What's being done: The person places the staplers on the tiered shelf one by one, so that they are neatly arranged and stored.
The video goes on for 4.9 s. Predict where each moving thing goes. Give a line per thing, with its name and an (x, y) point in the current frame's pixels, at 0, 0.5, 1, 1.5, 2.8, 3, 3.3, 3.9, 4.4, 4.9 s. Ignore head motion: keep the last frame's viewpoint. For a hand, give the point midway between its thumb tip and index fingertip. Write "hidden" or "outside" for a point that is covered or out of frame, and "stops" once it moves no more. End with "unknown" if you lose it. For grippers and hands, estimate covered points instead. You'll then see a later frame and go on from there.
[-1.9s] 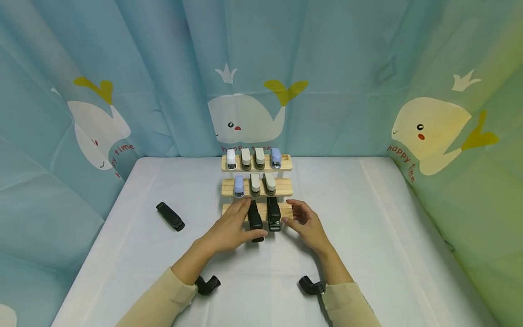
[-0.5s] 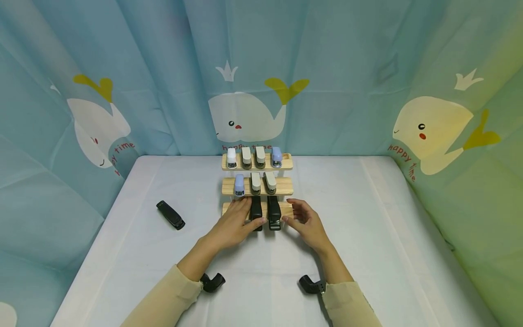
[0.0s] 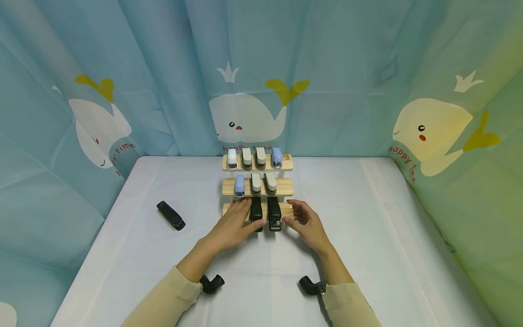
left hand: (267, 210) (265, 212) (260, 217) (251, 217) (211, 212) (206, 211) (199, 210) (186, 210) (182, 211) (181, 213)

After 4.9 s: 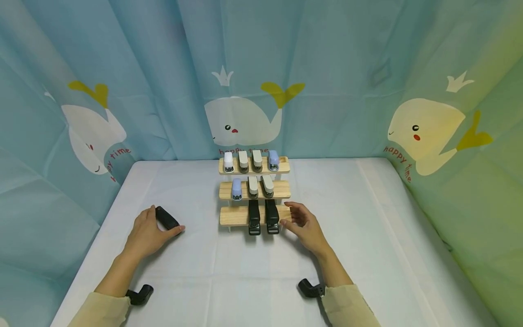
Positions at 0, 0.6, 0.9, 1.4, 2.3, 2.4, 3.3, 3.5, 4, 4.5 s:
black stapler: (168, 220) (168, 219) (168, 219) (173, 219) (182, 220) (183, 219) (197, 217) (201, 217) (210, 219) (221, 222)
left hand: (178, 217) (179, 218) (179, 216) (185, 214) (194, 214) (196, 214) (210, 212) (214, 212) (224, 214) (236, 217)

